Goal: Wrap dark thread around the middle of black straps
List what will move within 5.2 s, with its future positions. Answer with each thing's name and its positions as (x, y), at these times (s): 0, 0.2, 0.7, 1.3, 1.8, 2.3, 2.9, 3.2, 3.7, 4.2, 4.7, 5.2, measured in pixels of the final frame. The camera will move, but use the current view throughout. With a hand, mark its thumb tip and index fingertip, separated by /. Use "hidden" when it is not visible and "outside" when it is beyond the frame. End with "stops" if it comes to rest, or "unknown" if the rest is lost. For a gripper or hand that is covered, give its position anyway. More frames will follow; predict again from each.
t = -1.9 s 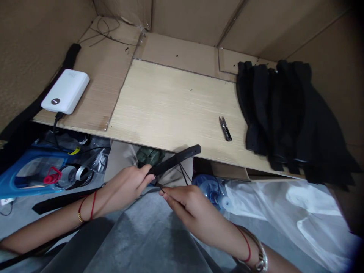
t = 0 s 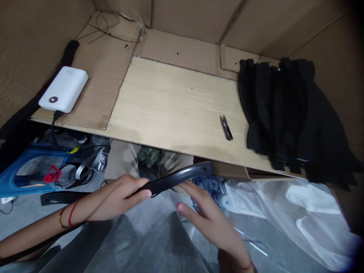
black strap: (149, 188) (153, 186) (155, 189) (162, 199) (168, 226) (162, 184) (162, 175) (162, 179) (148, 182) (151, 188) (160, 180) (161, 182)
dark thread: (155, 195) (169, 200) (170, 193) (186, 199) (166, 209) (164, 187) (180, 178) (176, 184) (188, 188) (175, 201) (170, 197) (163, 189)
left hand: (152, 191)/(139, 200) (155, 190)/(148, 197) (157, 188)/(150, 204) (163, 196)/(155, 214) (172, 236)/(145, 232) (167, 189)/(154, 191) (164, 177)/(154, 185) (167, 182)/(154, 190) (153, 187)/(138, 191) (155, 194)/(138, 197) (162, 182)/(152, 192) (159, 181)/(155, 197)
right hand: (177, 205)/(170, 184) (153, 196)/(151, 205) (160, 201)/(156, 224) (167, 200)/(164, 206) (169, 207)/(166, 203) (166, 192)/(173, 198) (165, 199)/(169, 214) (170, 195)/(166, 205) (210, 175)/(238, 157) (201, 196)/(198, 188) (158, 196)/(159, 206) (163, 191)/(166, 193)

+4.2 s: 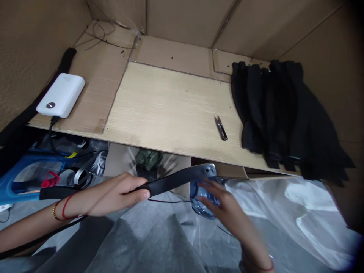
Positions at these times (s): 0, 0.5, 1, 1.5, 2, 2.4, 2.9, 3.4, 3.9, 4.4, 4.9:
black strap: (148, 189) (156, 181) (156, 183) (166, 185) (167, 184) (167, 184) (159, 178) (159, 178) (165, 180) (168, 184) (169, 185)
dark thread: (171, 202) (166, 197) (159, 190) (173, 194) (174, 193) (174, 193) (175, 187) (172, 182) (175, 186) (169, 187) (171, 193)
left hand: (151, 194)/(135, 199) (158, 183)/(149, 194) (155, 181)/(151, 198) (164, 178)/(160, 200) (166, 170)/(162, 203) (166, 173)/(161, 201) (161, 163)/(157, 190) (158, 164)/(157, 193) (168, 182)/(161, 197) (176, 192)/(160, 202) (167, 183)/(165, 204)
right hand: (198, 196)/(195, 188) (154, 197)/(156, 207) (159, 191)/(162, 194) (172, 174)/(169, 187) (177, 174)/(177, 193) (177, 174)/(177, 193) (163, 186)/(164, 195) (165, 182)/(163, 177) (166, 184)/(165, 182) (170, 175)/(168, 185) (167, 170)/(171, 183)

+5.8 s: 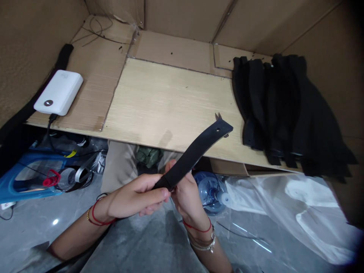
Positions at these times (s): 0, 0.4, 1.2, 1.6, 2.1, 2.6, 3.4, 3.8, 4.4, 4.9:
black strap: (167, 181) (163, 179) (166, 177) (167, 177) (167, 177) (167, 177) (169, 178) (170, 178) (167, 172) (167, 169)
dark thread: (172, 187) (175, 183) (168, 183) (168, 180) (168, 179) (169, 179) (170, 180) (171, 180) (171, 178) (174, 176)
left hand: (172, 189)/(166, 199) (170, 185)/(159, 195) (169, 179)/(168, 193) (171, 184)/(165, 191) (172, 185)/(167, 191) (171, 183)/(167, 192) (174, 186)/(169, 192) (173, 183)/(170, 192) (171, 179)/(168, 186) (172, 176)/(170, 181)
right hand: (168, 163)/(172, 177) (175, 159)/(178, 180) (170, 169)/(167, 191) (170, 168)/(166, 190) (171, 168)/(167, 189) (171, 168)/(166, 189) (173, 169)/(170, 187) (175, 169)/(170, 189) (174, 174)/(190, 195) (181, 171)/(189, 194)

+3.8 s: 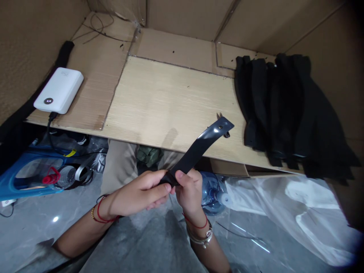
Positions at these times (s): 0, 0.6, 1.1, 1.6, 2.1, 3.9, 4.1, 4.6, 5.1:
black strap: (171, 178) (168, 172) (167, 169) (168, 170) (168, 169) (156, 204) (155, 188) (161, 181) (166, 184)
dark thread: (172, 180) (172, 178) (175, 176) (175, 176) (176, 176) (155, 197) (156, 192) (173, 182) (168, 176)
left hand: (174, 183)/(170, 192) (172, 180)/(168, 187) (173, 177)/(171, 181) (172, 177)/(172, 181) (175, 173)/(171, 183) (153, 211)/(143, 211) (155, 196)/(146, 198) (161, 184)/(155, 186) (161, 191)/(159, 187)
right hand: (176, 169)/(170, 189) (175, 174)/(190, 196) (182, 171)/(189, 194) (183, 172)/(191, 194) (181, 170)/(192, 192) (159, 197)/(167, 209) (159, 194)/(166, 205) (161, 197)/(161, 210) (174, 167)/(172, 178)

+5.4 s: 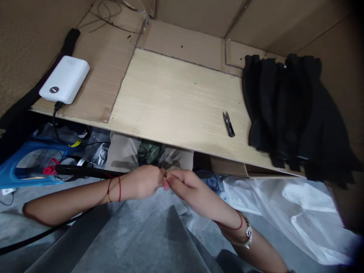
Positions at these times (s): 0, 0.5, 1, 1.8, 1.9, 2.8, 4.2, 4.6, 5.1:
black strap: (163, 176) (164, 171) (162, 174) (157, 185) (162, 184) (176, 173) (175, 179) (175, 181) (177, 188)
dark thread: (166, 175) (182, 173) (175, 189) (176, 189) (175, 189) hidden (175, 181) (175, 182) (176, 188)
left hand: (159, 184)/(160, 190) (169, 179)/(158, 180) (171, 181)/(160, 184) (160, 192)/(147, 197) (166, 189)/(155, 194) (173, 181)/(168, 173) (173, 187)/(171, 170) (177, 186)/(164, 195) (180, 180)/(171, 203)
right hand: (165, 176)/(165, 190) (173, 188)/(173, 203) (185, 183)/(177, 179) (209, 193)/(207, 178) (177, 198)/(175, 176) unknown

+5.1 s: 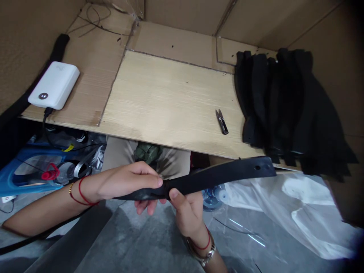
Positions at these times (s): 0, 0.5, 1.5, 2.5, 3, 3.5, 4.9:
black strap: (167, 189) (169, 186) (168, 169) (166, 170) (168, 201) (156, 200) (162, 190)
dark thread: (167, 189) (170, 188) (174, 178) (169, 176) (171, 190) (160, 193) (166, 180)
left hand: (168, 180)/(161, 204) (170, 183)/(162, 202) (170, 179)/(163, 187) (168, 176)/(166, 172) (167, 216)/(162, 202) (152, 204)/(151, 198) (152, 191)/(155, 190)
right hand: (170, 188)/(163, 204) (170, 183)/(164, 201) (179, 175)/(185, 196) (178, 162)/(181, 173) (167, 178)/(169, 187) (162, 189)/(161, 199) (167, 176)/(165, 184)

